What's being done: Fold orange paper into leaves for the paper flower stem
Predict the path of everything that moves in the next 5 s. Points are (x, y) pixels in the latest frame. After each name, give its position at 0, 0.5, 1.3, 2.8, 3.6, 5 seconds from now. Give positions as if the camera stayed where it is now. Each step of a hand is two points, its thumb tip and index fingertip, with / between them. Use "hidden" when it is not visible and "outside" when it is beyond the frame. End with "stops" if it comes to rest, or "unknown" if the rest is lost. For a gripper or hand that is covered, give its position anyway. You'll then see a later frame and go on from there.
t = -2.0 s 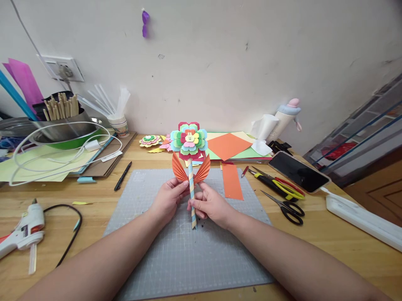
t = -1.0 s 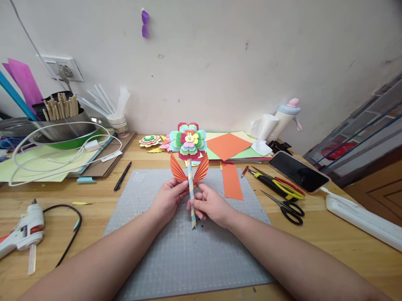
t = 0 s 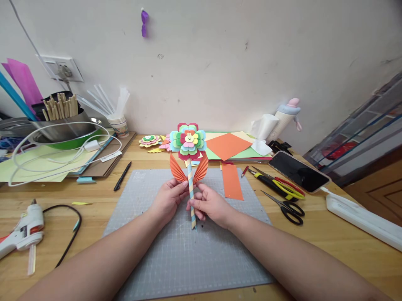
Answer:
layered paper flower on striped stem: (189, 159) (187, 160) (188, 161) (193, 167) stops
pleated orange paper leaves: (189, 176) (187, 174) (187, 173) (186, 191) (178, 207) (179, 206)
left hand: (189, 182)/(191, 182) (187, 180)/(187, 180) (187, 180)/(187, 181) (191, 191)/(187, 189) (82, 223)/(71, 231) (87, 183)/(85, 190)
right hand: (188, 199)/(189, 191) (188, 200)/(186, 187) (188, 201)/(186, 187) (195, 200)/(191, 196) (189, 211)/(184, 207) (194, 204)/(187, 204)

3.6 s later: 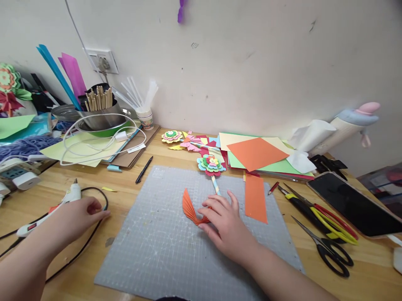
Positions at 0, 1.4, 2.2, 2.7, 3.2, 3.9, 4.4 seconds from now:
pleated orange paper leaves: (193, 216) (195, 215) (204, 203) stops
light blue paper sheet: (114, 168) hidden (207, 215) (204, 224) (198, 227) (206, 221) (201, 233)
left hand: (108, 208)/(100, 214) (114, 173)/(113, 178) (200, 218)/(210, 214) (199, 224)/(200, 230) (196, 209)/(191, 223) (193, 206)/(193, 208) (201, 216)/(197, 222)
right hand: (204, 223)/(199, 217) (211, 217)/(203, 215) (216, 210)/(207, 220) (206, 218)/(201, 222) (205, 224)/(210, 234) (214, 209)/(217, 220) (207, 216)/(208, 222)

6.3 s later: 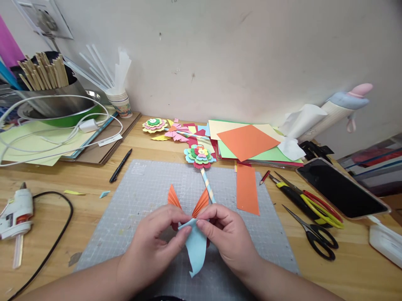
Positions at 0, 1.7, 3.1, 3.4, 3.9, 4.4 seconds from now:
light blue paper sheet: (196, 245) (186, 261) outside outside (201, 244) (203, 254)
left hand: (186, 228)/(191, 223) (176, 240)/(180, 247) outside (181, 284)/(165, 296) (189, 234)/(183, 232) (192, 236)/(182, 248)
right hand: (197, 223)/(200, 226) (215, 234)/(215, 247) outside (219, 257)/(222, 279) (195, 231)/(199, 228) (190, 243)/(194, 245)

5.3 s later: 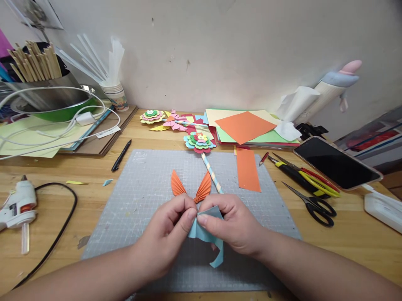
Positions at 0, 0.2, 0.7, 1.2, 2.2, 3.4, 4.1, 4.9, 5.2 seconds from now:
light blue paper sheet: (209, 230) (208, 221) (211, 185) (207, 194) (199, 198) (198, 207) (198, 206) (197, 211) (193, 221)
small light blue paper triangle: hidden hidden (173, 188) (165, 179) (151, 164) stops
left hand: (198, 207)/(192, 224) (197, 201)/(190, 219) (174, 181)/(172, 198) (157, 163)/(153, 167) (191, 203)/(197, 182) (194, 199)/(194, 198) (197, 201)/(196, 200) (198, 200)/(192, 207) (194, 206)/(190, 214)
right hand: (196, 219)/(203, 224) (196, 208)/(203, 214) (207, 187)/(210, 198) (204, 188)/(207, 200) (198, 196)/(194, 203) (199, 197)/(201, 196) (211, 202)/(201, 195) (198, 198)/(199, 209) (197, 208)/(199, 216)

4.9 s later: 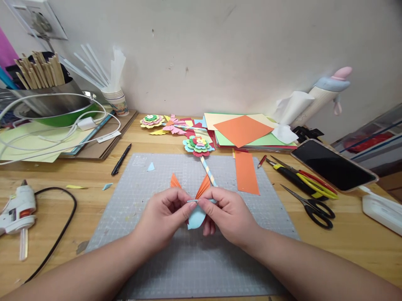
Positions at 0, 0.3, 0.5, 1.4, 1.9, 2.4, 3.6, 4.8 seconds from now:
light blue paper sheet: (197, 214) (193, 223) (195, 238) (197, 231) (194, 215) (198, 207) (194, 217) (196, 254)
left hand: (198, 202)/(192, 210) (194, 209)/(189, 217) (192, 223)/(187, 233) (191, 218)/(186, 232) (188, 201)/(189, 209) (193, 206)/(195, 200) (190, 200)/(191, 203) (201, 232)/(188, 241)
right hand: (197, 200)/(199, 212) (196, 210)/(199, 219) (200, 223)/(205, 233) (212, 217)/(221, 224) (201, 199)/(200, 209) (198, 200)/(198, 205) (192, 220)/(195, 219) (197, 233)/(205, 240)

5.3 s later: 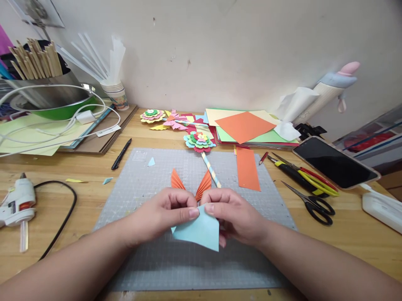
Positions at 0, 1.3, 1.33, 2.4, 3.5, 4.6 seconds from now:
light blue paper sheet: (200, 229) (190, 209) (190, 209) (146, 162) (121, 169) (121, 169)
short light blue paper strip: hidden hidden hidden (207, 180) (197, 195) (197, 199)
left hand: (201, 212)/(189, 224) (206, 216)/(200, 224) (206, 217)/(199, 226) (157, 164)/(151, 166) (197, 202)/(197, 189) (196, 200)/(196, 195)
right hand: (201, 211)/(209, 220) (198, 202)/(207, 218) (198, 203)/(207, 220) (210, 183)/(213, 200) (201, 198)/(204, 214) (197, 203)/(204, 207)

